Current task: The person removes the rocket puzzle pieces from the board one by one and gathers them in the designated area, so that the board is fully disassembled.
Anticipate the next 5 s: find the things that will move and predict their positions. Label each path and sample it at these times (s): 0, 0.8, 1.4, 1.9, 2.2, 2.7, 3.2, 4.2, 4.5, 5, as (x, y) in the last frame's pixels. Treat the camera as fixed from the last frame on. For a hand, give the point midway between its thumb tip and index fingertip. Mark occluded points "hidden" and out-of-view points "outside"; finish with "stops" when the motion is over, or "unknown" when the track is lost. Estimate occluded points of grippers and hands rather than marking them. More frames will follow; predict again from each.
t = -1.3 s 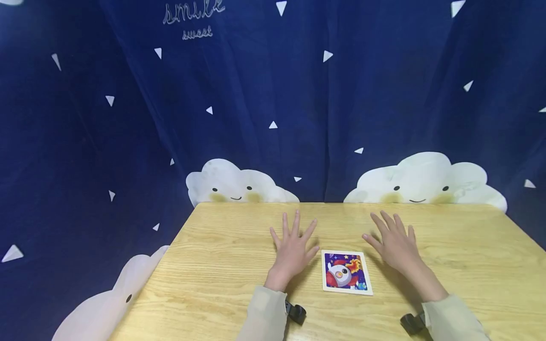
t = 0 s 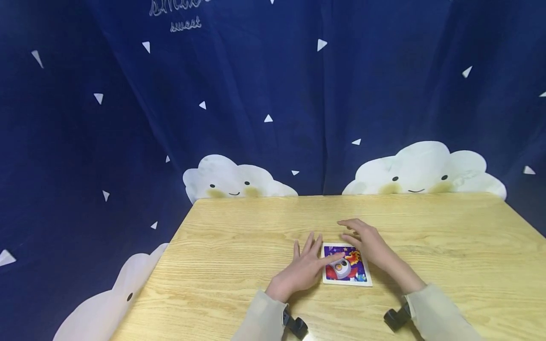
right hand: (342, 229) (333, 246) (331, 249) stops

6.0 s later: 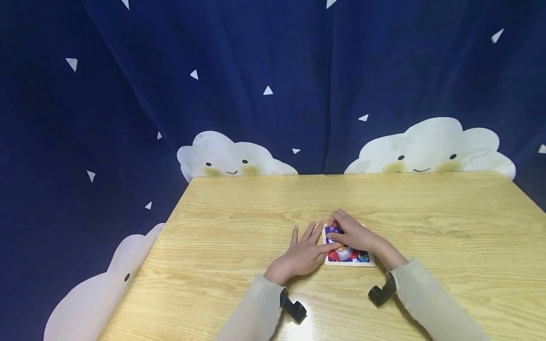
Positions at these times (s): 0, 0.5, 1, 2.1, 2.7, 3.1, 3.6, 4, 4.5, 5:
purple corner puzzle piece: (331, 230) (332, 230) (333, 230) (332, 231) (333, 229) (334, 228) (340, 227) (347, 227) (356, 227) (367, 226)
right hand: (331, 230) (333, 230) (335, 230) (334, 230) (335, 225) (337, 224) (344, 223) (350, 223) (359, 223) (370, 222)

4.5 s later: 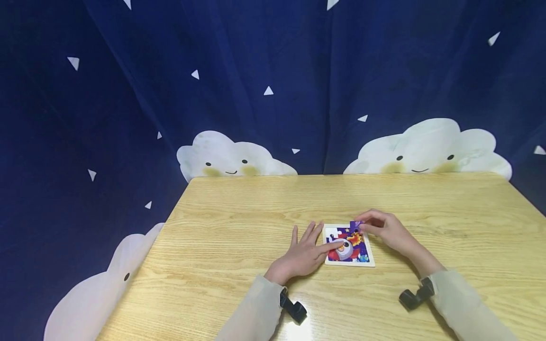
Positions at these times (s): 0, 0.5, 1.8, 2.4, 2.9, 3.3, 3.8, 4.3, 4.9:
purple corner puzzle piece: (355, 226) (366, 226) (384, 228) stops
right hand: (358, 222) (369, 222) (387, 224) stops

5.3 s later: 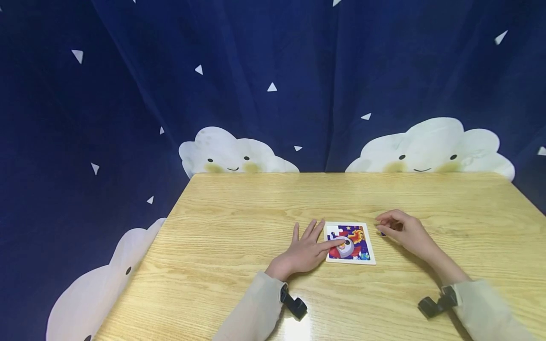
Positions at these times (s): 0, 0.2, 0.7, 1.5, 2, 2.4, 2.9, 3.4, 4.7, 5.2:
right hand: (379, 223) (372, 225) (359, 227) (347, 229) (346, 229) (347, 228) (347, 228) (346, 228) (349, 225) (356, 223)

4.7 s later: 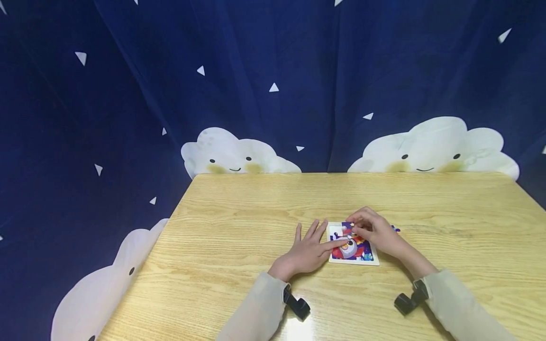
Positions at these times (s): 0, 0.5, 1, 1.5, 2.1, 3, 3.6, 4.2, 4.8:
purple and red puzzle piece: (348, 228) (355, 226) (366, 225) (377, 226) (390, 227) (412, 228) stops
right hand: (351, 225) (359, 223) (370, 222) (382, 223) (394, 224) (416, 224) stops

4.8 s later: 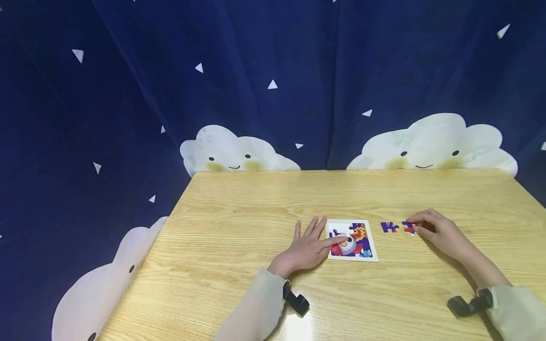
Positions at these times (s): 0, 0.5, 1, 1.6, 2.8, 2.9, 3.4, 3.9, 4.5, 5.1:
right hand: (413, 224) (414, 222) (389, 227) (364, 228) (359, 229) (359, 228) (360, 228) (359, 228) (362, 227) (365, 223)

